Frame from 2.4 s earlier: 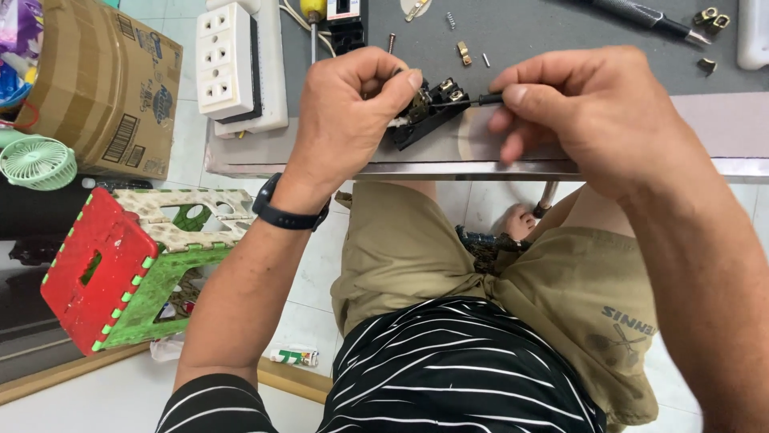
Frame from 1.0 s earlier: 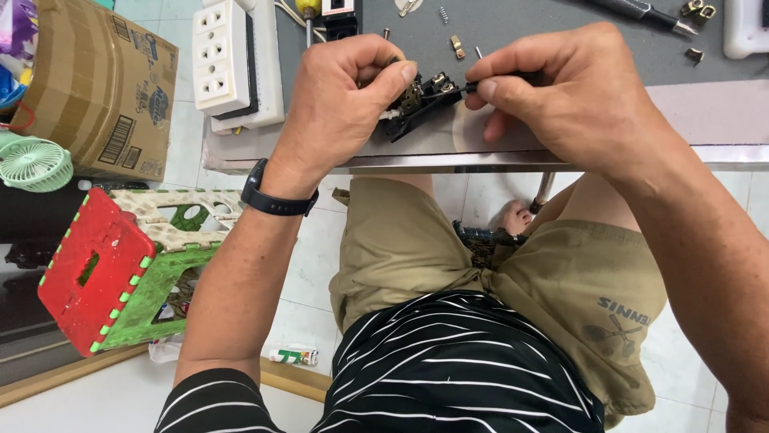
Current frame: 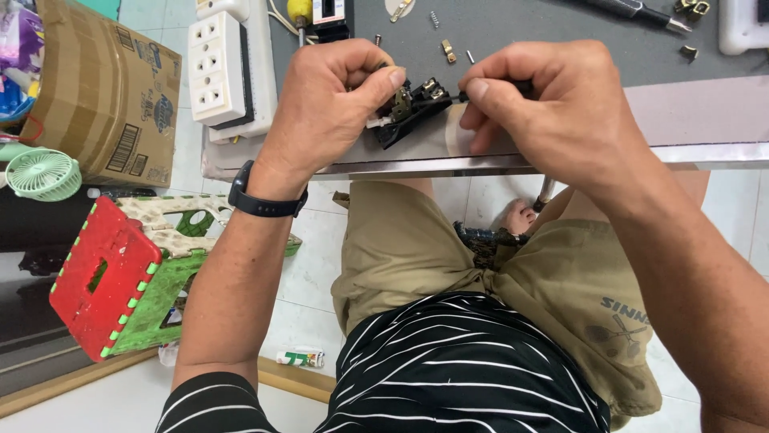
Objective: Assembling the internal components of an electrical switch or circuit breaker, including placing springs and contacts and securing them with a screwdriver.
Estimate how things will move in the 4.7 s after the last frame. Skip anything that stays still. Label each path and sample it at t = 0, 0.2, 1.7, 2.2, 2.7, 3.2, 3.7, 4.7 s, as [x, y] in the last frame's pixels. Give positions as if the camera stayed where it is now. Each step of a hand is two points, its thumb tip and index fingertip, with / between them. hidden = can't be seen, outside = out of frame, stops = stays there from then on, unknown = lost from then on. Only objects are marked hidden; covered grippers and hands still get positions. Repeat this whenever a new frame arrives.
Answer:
open black circuit breaker assembly: [412, 112] [411, 112] [410, 118] [414, 119] [412, 126] [421, 130] [411, 119] [405, 126]
small black screwdriver: [464, 97] [463, 99] hidden [498, 58] [548, 75] stops
left hand: [400, 70]/[382, 97] [402, 71]/[382, 99] [402, 84]/[385, 107] [411, 82]/[357, 95] [427, 89]/[367, 92] [426, 91]/[376, 95] [414, 73]/[402, 101] [400, 74]/[380, 115]
right hand: [472, 86]/[464, 109] [471, 87]/[462, 104] [474, 137]/[468, 130] [485, 103]/[486, 91] [435, 114]/[438, 124] [447, 122]/[448, 102] [428, 112]/[435, 73] [426, 117]/[423, 111]

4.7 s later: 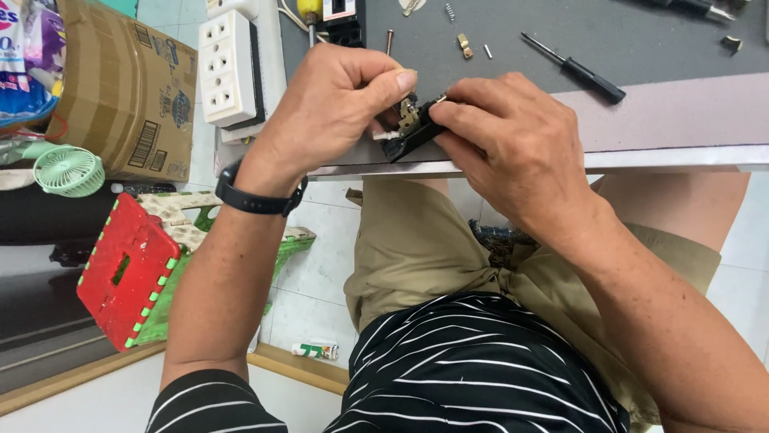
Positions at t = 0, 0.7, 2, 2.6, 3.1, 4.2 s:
open black circuit breaker assembly: [418, 127] [406, 131] [426, 122] [425, 116] [435, 116] [437, 118]
small black screwdriver: [577, 71] [577, 71] [577, 71] [577, 71] [577, 71] [482, 115]
left hand: [413, 73]/[392, 116] [396, 93]/[402, 114] [418, 90]/[428, 101] [420, 79]/[429, 90] [417, 84]/[425, 98] [418, 82]/[429, 101]
right hand: [440, 118]/[438, 112] [430, 120]/[430, 113] [436, 132]/[453, 108] [431, 127]/[447, 102] [478, 123]/[485, 94] [490, 108]/[484, 124]

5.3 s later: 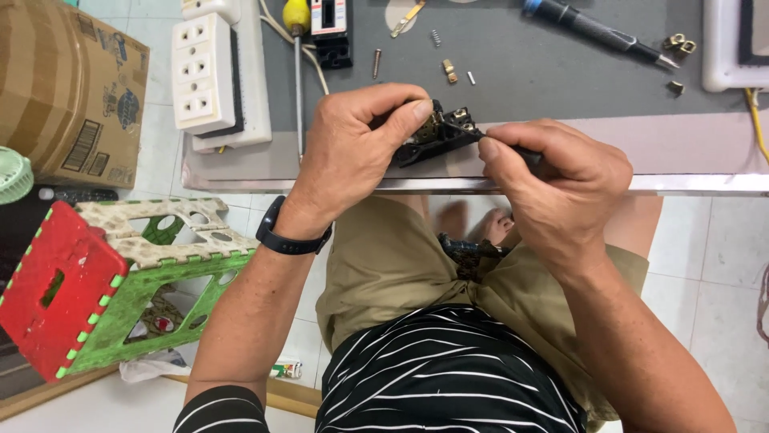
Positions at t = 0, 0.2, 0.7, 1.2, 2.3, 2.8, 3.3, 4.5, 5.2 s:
open black circuit breaker assembly: [437, 135] [451, 130] [447, 126] [448, 125] [451, 129] stops
small black screwdriver: [483, 137] [499, 129] [489, 134] [478, 131] [505, 115] [492, 105] [502, 90] [491, 105] [498, 86]
left hand: [427, 105]/[427, 121] [441, 104]/[443, 105] [440, 93]/[443, 100] [439, 94]/[442, 97] [443, 101]/[447, 104] [445, 97]/[448, 99] stops
right hand: [487, 133]/[492, 141] [501, 127]/[507, 127] [497, 140]/[491, 135] [495, 148]/[480, 136] [517, 110]/[500, 109] [494, 110]/[491, 87] [405, 188]/[416, 168] [518, 93]/[495, 110] [461, 48]/[454, 36]

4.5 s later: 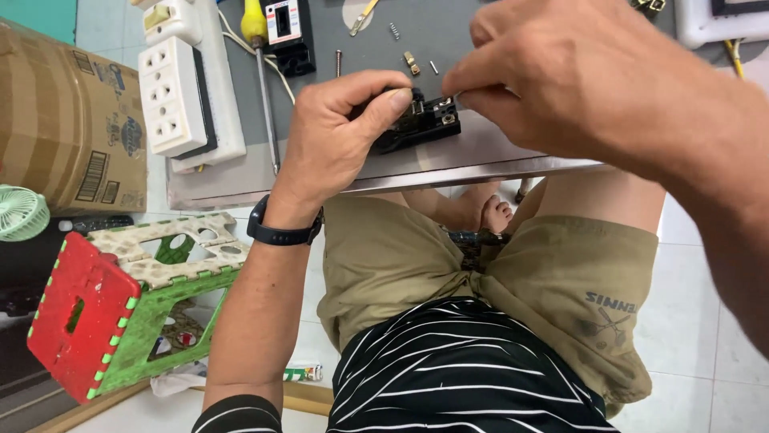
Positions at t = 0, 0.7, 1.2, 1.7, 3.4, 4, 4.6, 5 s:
open black circuit breaker assembly: [419, 123] [417, 124] [420, 125] [421, 123] [400, 121] [406, 123] [411, 126] [423, 133]
left hand: [406, 95]/[412, 95] [404, 94]/[410, 97] [405, 96]/[410, 99] [406, 103]/[415, 99] [399, 116]/[391, 106] [375, 133]/[380, 157] [398, 117]/[405, 109] [409, 112]/[420, 118]
right hand: [475, 82]/[455, 101] [415, 42]/[408, 31] [495, 41]/[497, 37] [746, 91]/[745, 65] outside [314, 133]/[333, 118] unknown

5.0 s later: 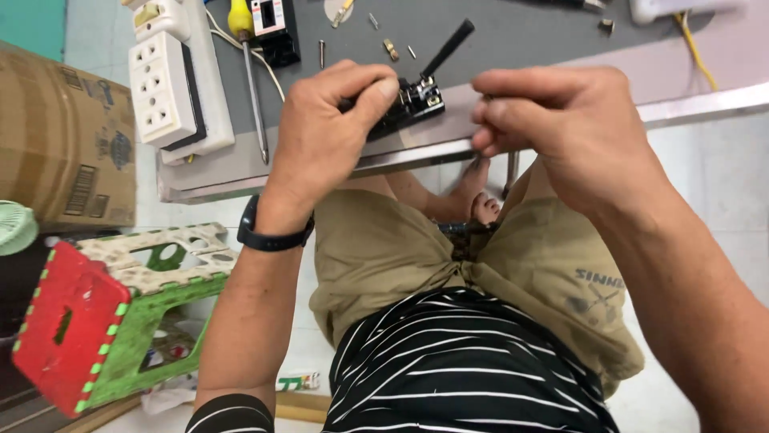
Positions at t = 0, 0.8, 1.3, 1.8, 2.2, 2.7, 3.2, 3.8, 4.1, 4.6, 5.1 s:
open black circuit breaker assembly: [406, 106] [404, 110] [391, 127] [406, 117] [401, 120] [405, 121] [410, 112] [413, 115] [411, 113] [469, 107] [456, 109]
small black screwdriver: [445, 52] [445, 52] [445, 52] [445, 52] [445, 52] [416, 72] [394, 88] [402, 87] [401, 86] [473, 78] [455, 79]
thin brass contact strip: hidden [433, 30] [383, 98] [375, 92] [368, 86] hidden hidden hidden hidden [442, 103] [442, 103]
left hand: [392, 85]/[403, 92] [394, 86]/[400, 91] [391, 98]/[375, 113] [389, 101]/[388, 100] [384, 108]/[379, 111] [375, 95]/[354, 120] [358, 93]/[341, 105] [357, 102]/[361, 106] [350, 78]/[360, 80] [403, 74]/[384, 72] [386, 84]/[371, 87]
right hand: [489, 111]/[481, 82] [441, 47]/[431, 69] [399, 95]/[385, 104] [394, 60]/[405, 52] [411, 73]/[404, 64] [383, 98]/[427, 84] [415, 93]/[423, 90] [417, 91]/[431, 91] [417, 90]/[425, 94] [481, 84]/[480, 83] [467, 87]/[466, 91]

